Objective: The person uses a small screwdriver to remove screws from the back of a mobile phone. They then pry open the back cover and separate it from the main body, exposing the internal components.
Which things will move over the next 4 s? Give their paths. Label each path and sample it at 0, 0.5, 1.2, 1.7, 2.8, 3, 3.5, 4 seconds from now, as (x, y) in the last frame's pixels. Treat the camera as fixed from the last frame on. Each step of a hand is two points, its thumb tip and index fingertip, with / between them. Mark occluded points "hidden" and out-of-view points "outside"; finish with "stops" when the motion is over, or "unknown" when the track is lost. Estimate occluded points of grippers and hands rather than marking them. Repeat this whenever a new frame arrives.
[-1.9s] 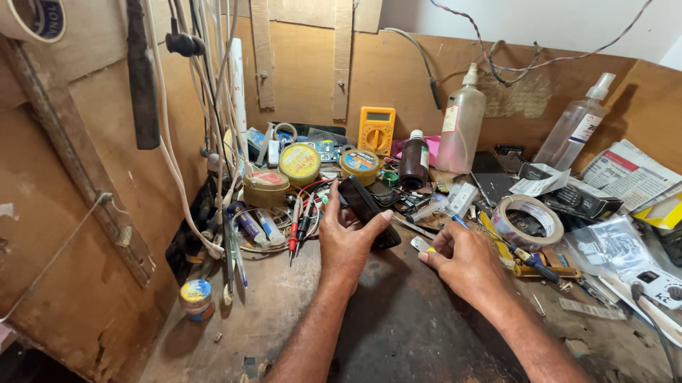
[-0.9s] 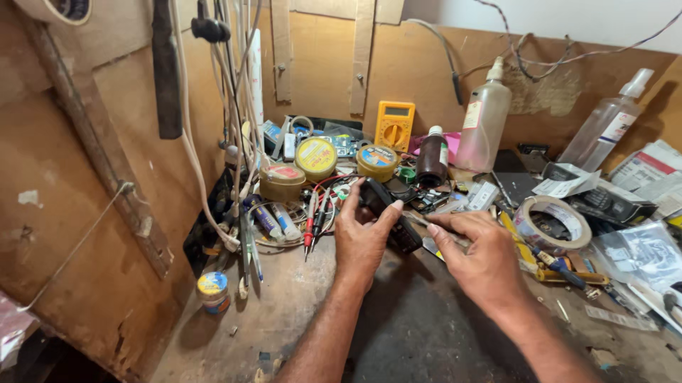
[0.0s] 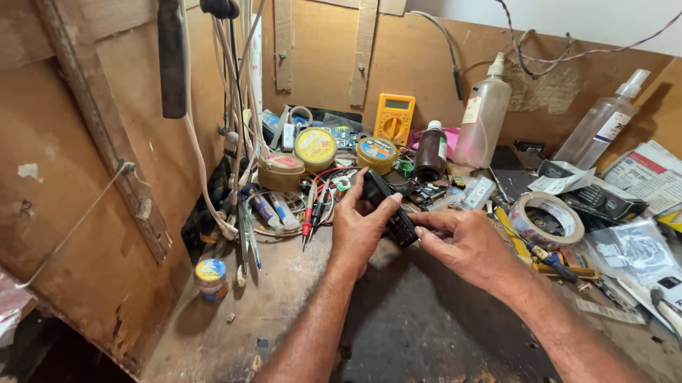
black keypad phone body: (390, 209) (389, 206) (399, 216) (404, 222) stops
black phone back housing frame: (387, 211) (386, 208) (396, 217) (401, 223) stops
left hand: (397, 198)/(372, 168) (393, 193)/(375, 166) (407, 199)/(396, 171) (421, 194)/(407, 163) (413, 189)/(407, 167) (406, 191)/(400, 172) (398, 197)/(395, 181) (399, 201)/(395, 180)
right hand: (421, 235)/(414, 217) (415, 227)/(415, 222) (415, 221)/(417, 221) (403, 205)/(419, 220) (406, 205)/(410, 215) (408, 200)/(417, 210) (404, 203)/(413, 209) (404, 206)/(410, 211)

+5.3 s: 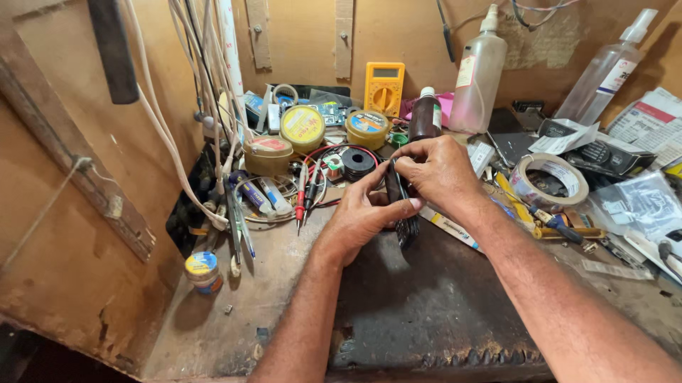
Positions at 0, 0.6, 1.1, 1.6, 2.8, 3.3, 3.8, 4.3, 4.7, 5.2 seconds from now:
black keypad phone body: (401, 202) (406, 197) (399, 178) (401, 182) (398, 188) (392, 199) stops
black phone back housing frame: (396, 203) (401, 197) (396, 179) (398, 183) (398, 191) (394, 198) stops
left hand: (416, 208)/(407, 164) (425, 216)/(405, 155) (410, 217)/(398, 143) (415, 223)/(405, 150) (375, 165)/(390, 184) (390, 183)/(373, 160) (395, 185)/(375, 155) stops
right hand: (400, 163)/(398, 159) (415, 149)/(407, 154) (434, 159)/(415, 146) (432, 154)/(412, 147) (444, 180)/(429, 166) (423, 223)/(415, 201) (423, 221)/(410, 202) (417, 210)/(411, 200) (421, 201)/(412, 198) (429, 223)/(412, 205)

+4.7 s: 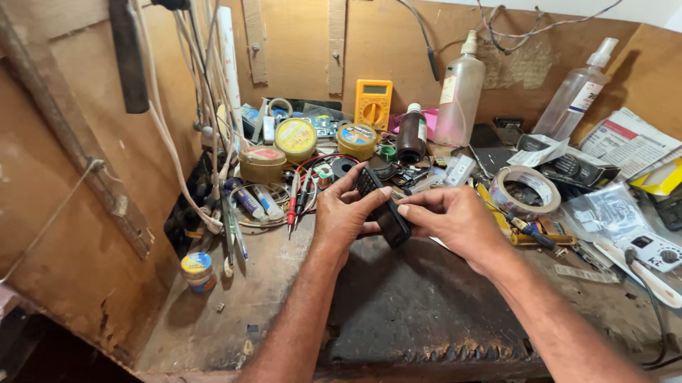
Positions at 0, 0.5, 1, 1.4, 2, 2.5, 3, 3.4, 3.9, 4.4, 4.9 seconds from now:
black keypad phone body: (383, 206) (383, 208) (383, 207) (372, 200) (372, 195) (374, 198) (372, 197) (370, 191) (379, 197) stops
black phone back housing frame: (386, 205) (386, 207) (386, 206) (373, 200) (372, 195) (374, 198) (373, 197) (372, 191) (382, 196) stops
left hand: (386, 192)/(367, 162) (386, 193)/(368, 165) (387, 193)/(368, 164) (362, 181)/(363, 156) (354, 181)/(361, 159) (347, 170)/(377, 164) (349, 173)/(375, 168) (366, 179)/(358, 161) (381, 180)/(361, 159) (386, 183)/(365, 157) (389, 186)/(364, 154)
right hand: (407, 209)/(399, 207) (414, 231)/(399, 213) (411, 233)/(400, 214) (415, 226)/(408, 211) (419, 229)/(416, 216) (419, 229)/(418, 216) (387, 245)/(391, 211) (394, 229)/(395, 205) (410, 224)/(405, 203) stops

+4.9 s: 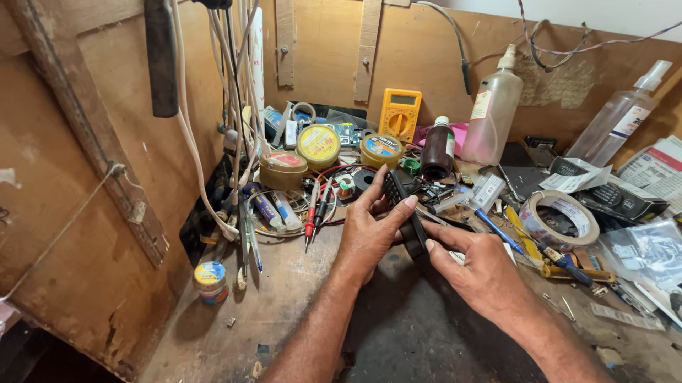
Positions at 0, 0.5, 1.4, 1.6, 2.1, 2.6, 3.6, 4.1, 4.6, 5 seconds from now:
black keypad phone body: (405, 214) (404, 214) (405, 214) (406, 215) (406, 218) (405, 217) (409, 219) (407, 199) stops
black phone back housing frame: (408, 213) (408, 213) (408, 213) (409, 214) (409, 216) (408, 216) (412, 218) (412, 199) stops
left hand: (412, 202)/(387, 165) (409, 198)/(391, 166) (397, 192)/(390, 170) (398, 198)/(389, 171) (419, 227)/(395, 175) (420, 226)/(394, 177) (423, 231)/(407, 175) (421, 234)/(395, 151) (413, 228)/(404, 158) (408, 227)/(405, 159)
right hand: (431, 246)/(425, 223) (427, 238)/(419, 224) (416, 214)/(418, 215) (419, 216)/(410, 204) (413, 211)/(409, 214) (406, 197)/(411, 201) (402, 175)/(397, 173) (431, 175)/(418, 165) (439, 191)/(425, 175) (440, 188)/(423, 174)

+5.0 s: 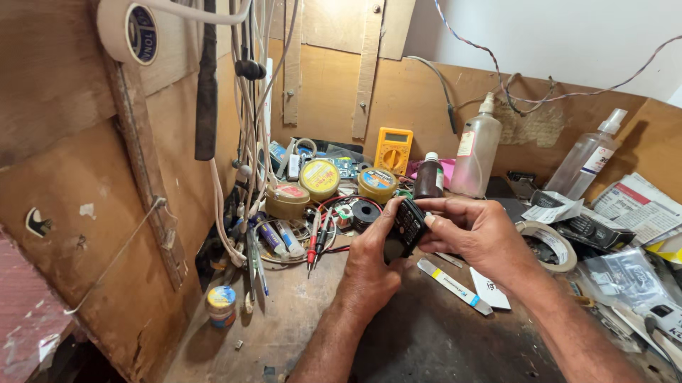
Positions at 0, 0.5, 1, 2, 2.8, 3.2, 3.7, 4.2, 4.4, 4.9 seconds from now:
black keypad phone body: (405, 229) (412, 233) (410, 230) (389, 237) (395, 239) (396, 239) (400, 241) (405, 245) stops
black phone back housing frame: (408, 229) (414, 233) (411, 228) (392, 236) (398, 238) (399, 238) (403, 240) (408, 244) stops
left hand: (402, 256)/(399, 192) (394, 256)/(411, 204) (376, 216)/(390, 224) (397, 242)/(371, 205) (405, 252)/(371, 209) (407, 252)/(371, 209) (410, 255)/(378, 207) (415, 259)/(386, 209) stops
right hand: (432, 220)/(416, 206) (426, 229)/(416, 216) (428, 255)/(436, 228) (408, 270)/(403, 250) (420, 262)/(411, 252) (422, 260)/(411, 252) (425, 249)/(422, 239) (419, 243)/(413, 233) (417, 244)/(410, 235) (413, 238)/(412, 235)

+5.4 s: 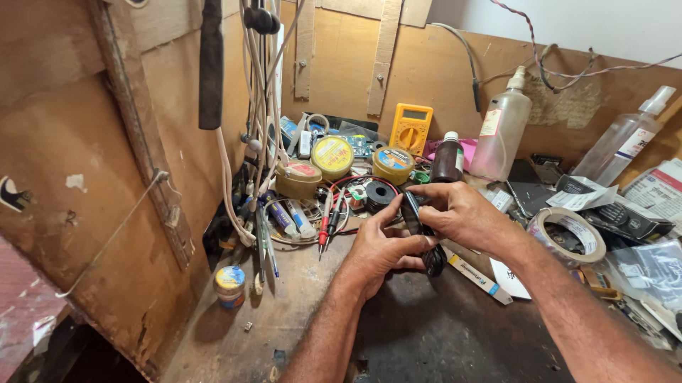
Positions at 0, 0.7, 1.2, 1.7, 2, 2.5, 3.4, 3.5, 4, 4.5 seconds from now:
black keypad phone body: (421, 232) (412, 224) (404, 220) (404, 230) (405, 231) (404, 232) (401, 231) stops
black phone back housing frame: (424, 231) (415, 223) (410, 218) (417, 222) (424, 217) (457, 220) stops
left hand: (428, 242)/(414, 198) (418, 237)/(396, 190) (404, 226)/(390, 193) (404, 227)/(397, 192) (401, 233)/(394, 193) (398, 234)/(394, 196) (392, 229)/(401, 212) (391, 228)/(400, 212) (391, 225)/(400, 210) (389, 222)/(398, 210)
right hand: (425, 212)/(408, 194) (423, 224)/(421, 219) (412, 246)/(423, 230) (417, 239)/(438, 231) (420, 234)/(443, 224) (454, 238)/(480, 230) (445, 244)/(476, 230) (449, 242)/(481, 228) (455, 264)/(468, 259) (454, 260)/(469, 263)

